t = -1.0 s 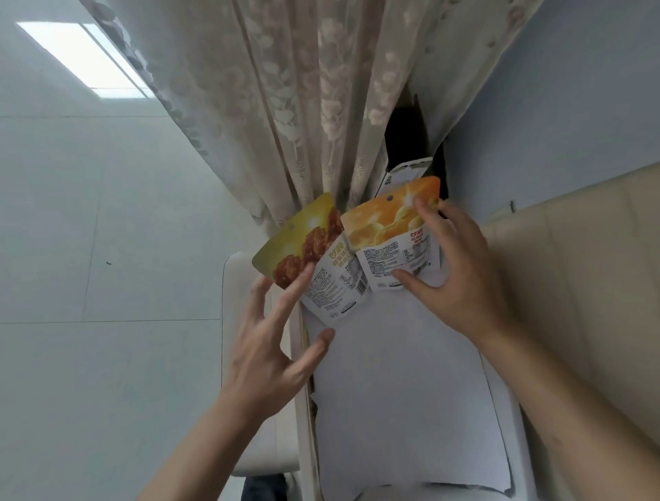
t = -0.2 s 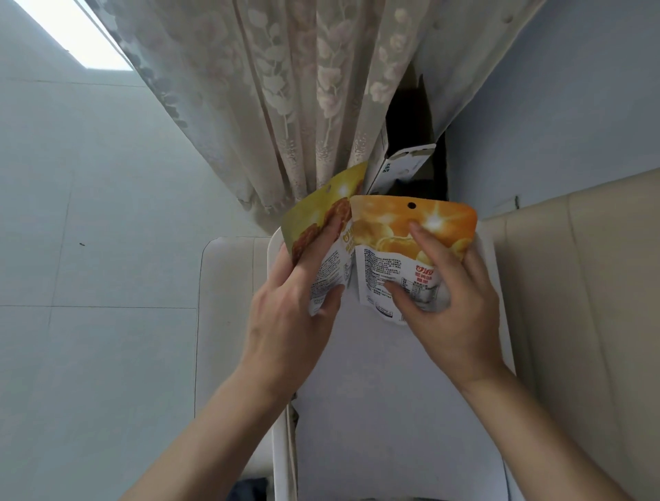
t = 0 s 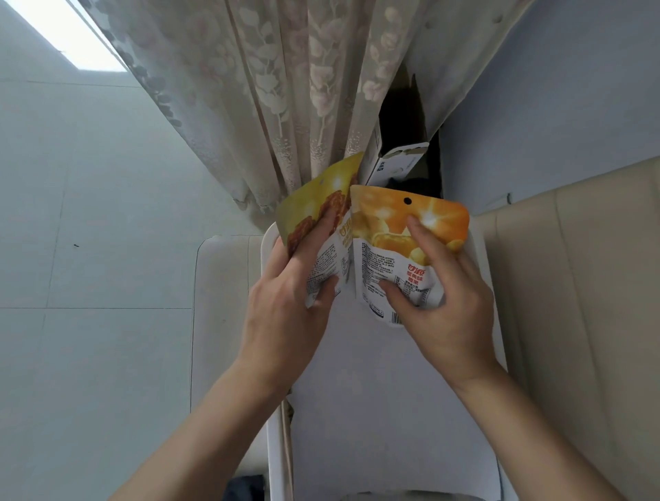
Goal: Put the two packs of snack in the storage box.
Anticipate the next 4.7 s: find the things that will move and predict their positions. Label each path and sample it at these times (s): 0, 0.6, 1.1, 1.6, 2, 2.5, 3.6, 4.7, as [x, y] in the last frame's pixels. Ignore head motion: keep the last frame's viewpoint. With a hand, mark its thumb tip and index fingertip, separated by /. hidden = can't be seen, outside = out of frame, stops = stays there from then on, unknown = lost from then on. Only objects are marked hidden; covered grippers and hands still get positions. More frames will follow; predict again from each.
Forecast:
yellow and white snack pouch: [321, 228] [306, 145] hidden hidden hidden hidden hidden hidden
orange and white snack pouch: [405, 254] [586, 196] hidden hidden hidden hidden hidden hidden
left hand: [328, 282]/[324, 213] [320, 260]/[323, 92] unknown
right hand: [385, 280]/[414, 224] [492, 260]/[651, 98] unknown

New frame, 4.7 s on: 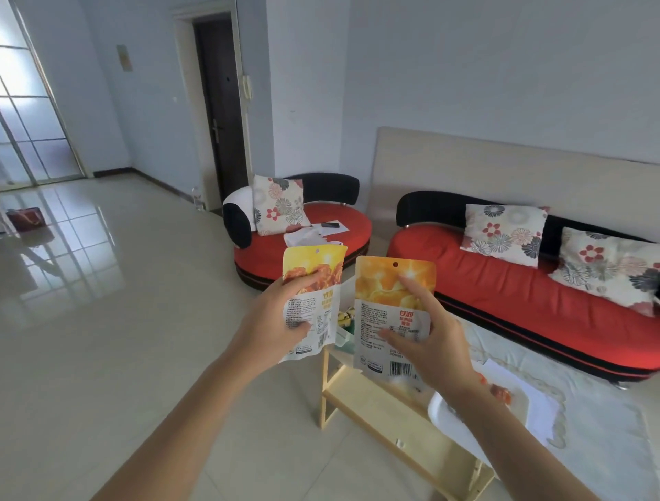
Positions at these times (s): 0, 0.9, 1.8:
yellow and white snack pouch: [311, 300] [318, 254] [348, 272]
orange and white snack pouch: [393, 318] [363, 265] [379, 284]
left hand: [309, 323]/[319, 273] [313, 269]/[326, 237] [341, 281]/[358, 263]
right hand: [383, 335]/[398, 281] [354, 273]/[374, 243] [371, 288]/[390, 269]

